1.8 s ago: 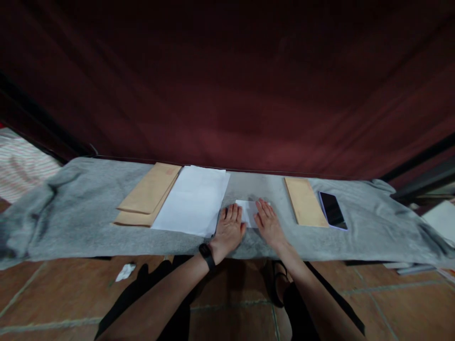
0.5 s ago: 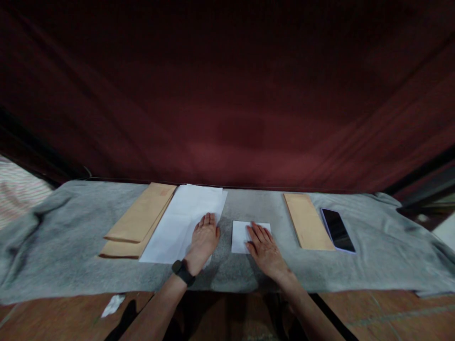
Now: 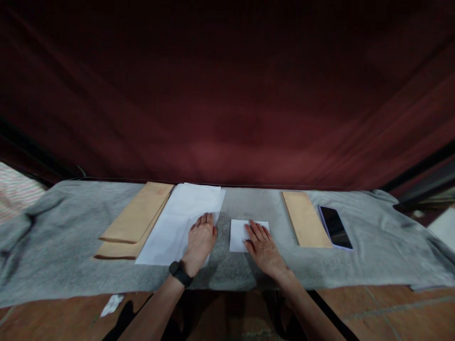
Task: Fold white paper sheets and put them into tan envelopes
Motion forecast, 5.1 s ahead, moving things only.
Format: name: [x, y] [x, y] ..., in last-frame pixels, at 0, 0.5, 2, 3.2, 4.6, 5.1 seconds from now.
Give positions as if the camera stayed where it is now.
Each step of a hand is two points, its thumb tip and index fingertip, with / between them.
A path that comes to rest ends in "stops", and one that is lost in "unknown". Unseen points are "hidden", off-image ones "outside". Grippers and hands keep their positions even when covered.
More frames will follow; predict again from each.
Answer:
folded white paper sheet: [250, 237] [250, 236] [254, 235] [254, 222] [250, 236] [252, 221]
left hand: [211, 227]/[211, 216] [216, 228]/[216, 215] [249, 248]/[241, 226] [234, 224]/[235, 225] [238, 252]/[248, 237] [233, 225]/[237, 225]
right hand: [246, 243]/[246, 227] [246, 243]/[246, 227] [268, 230]/[269, 223] [269, 224]/[270, 223] [257, 236]/[258, 221] [276, 228]/[269, 220]

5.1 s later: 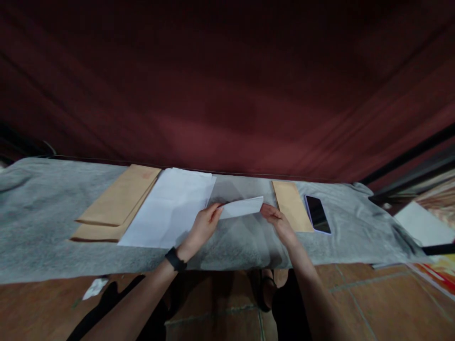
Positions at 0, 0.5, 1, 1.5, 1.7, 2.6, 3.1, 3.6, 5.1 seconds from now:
folded white paper sheet: [241, 207] [240, 216] [242, 219] [239, 220] [237, 219] [239, 222] [243, 223] [243, 222] [234, 225]
left hand: [222, 210]/[226, 211] [225, 216]/[223, 199] [221, 222]/[231, 209] [232, 233]/[242, 223] [239, 236]/[242, 220] [234, 229]/[228, 211] [233, 229]/[228, 210] [230, 228]/[229, 210] [231, 238]/[229, 219]

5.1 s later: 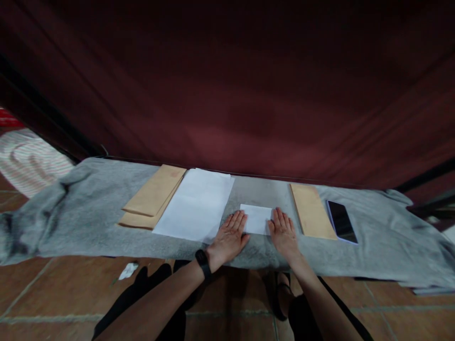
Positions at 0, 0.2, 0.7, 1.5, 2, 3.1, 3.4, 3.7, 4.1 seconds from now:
tan envelope: [156, 190] [156, 190] [155, 190] [146, 166] [234, 195] [254, 195] [245, 214] [243, 216] [245, 220]
left hand: [249, 236]/[247, 218] [248, 235]/[248, 218] [180, 193]/[168, 183] [135, 183]/[131, 181] [239, 209]/[234, 207] [254, 225]/[263, 217] [255, 236]/[264, 206] [253, 240]/[261, 206] [254, 247]/[261, 207]
right hand: [271, 223]/[275, 211] [264, 222]/[267, 207] [252, 227]/[252, 212] [251, 227]/[252, 213] [262, 211]/[255, 207] [275, 210]/[272, 201] [270, 219]/[265, 210] [269, 220]/[264, 213] [270, 222]/[265, 217]

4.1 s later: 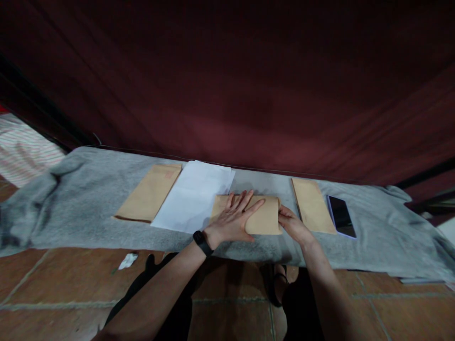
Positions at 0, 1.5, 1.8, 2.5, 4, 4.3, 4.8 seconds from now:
folded white paper sheet: [259, 217] [259, 217] [259, 217] [259, 217] hidden [294, 197] [285, 205]
tan envelope: [246, 214] [253, 217] [253, 221] [251, 218] [223, 203] stops
left hand: [254, 241]/[262, 202] [250, 233]/[266, 209] [251, 237]/[268, 216] [249, 233]/[266, 212] [223, 220]/[231, 188] stops
right hand: [271, 217]/[266, 211] [272, 230]/[268, 224] unknown

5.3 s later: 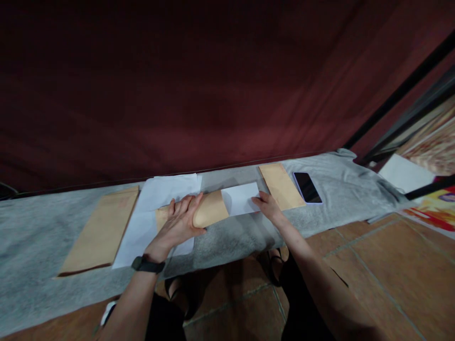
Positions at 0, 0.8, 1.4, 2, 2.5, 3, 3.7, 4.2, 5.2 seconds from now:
tan envelope: [193, 213] [203, 212] [205, 212] [207, 211] [211, 212] [213, 211] [213, 209] [229, 186] [230, 207]
left hand: [203, 228]/[201, 194] [212, 229]/[213, 196] [215, 228]/[218, 197] [216, 228]/[216, 195] [218, 228]/[219, 195] [220, 227]/[219, 194] [221, 226]/[221, 194] [219, 201]/[201, 190] [222, 220]/[219, 200]
right hand: [251, 199]/[254, 202] [247, 200]/[251, 207] [243, 204]/[242, 209] [239, 207]/[239, 212] [237, 208]/[237, 213] [235, 210]/[233, 213] [239, 207]/[242, 196] [246, 206]/[245, 200] [235, 225]/[231, 208]

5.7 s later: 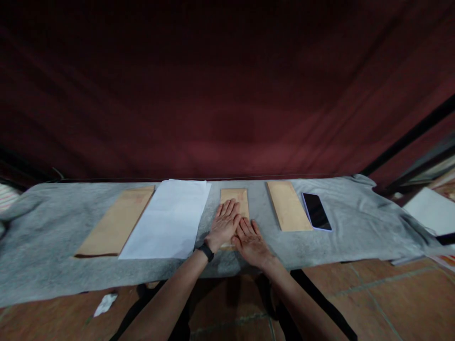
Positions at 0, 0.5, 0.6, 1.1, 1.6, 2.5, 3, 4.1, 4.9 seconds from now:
left hand: [239, 217]/[240, 205] [241, 204]/[242, 194] [241, 209]/[242, 198] [241, 250]/[240, 230] [234, 262]/[239, 246] [232, 245]/[234, 248] [225, 242]/[233, 241] [222, 253]/[227, 254] [222, 244]/[225, 249]
right hand: [234, 239]/[234, 224] [241, 231]/[234, 224] [243, 227]/[235, 227] [245, 230]/[240, 233] [236, 237]/[230, 226] [242, 233]/[235, 226] [231, 260]/[229, 236] [242, 250]/[237, 249] [238, 244]/[235, 243]

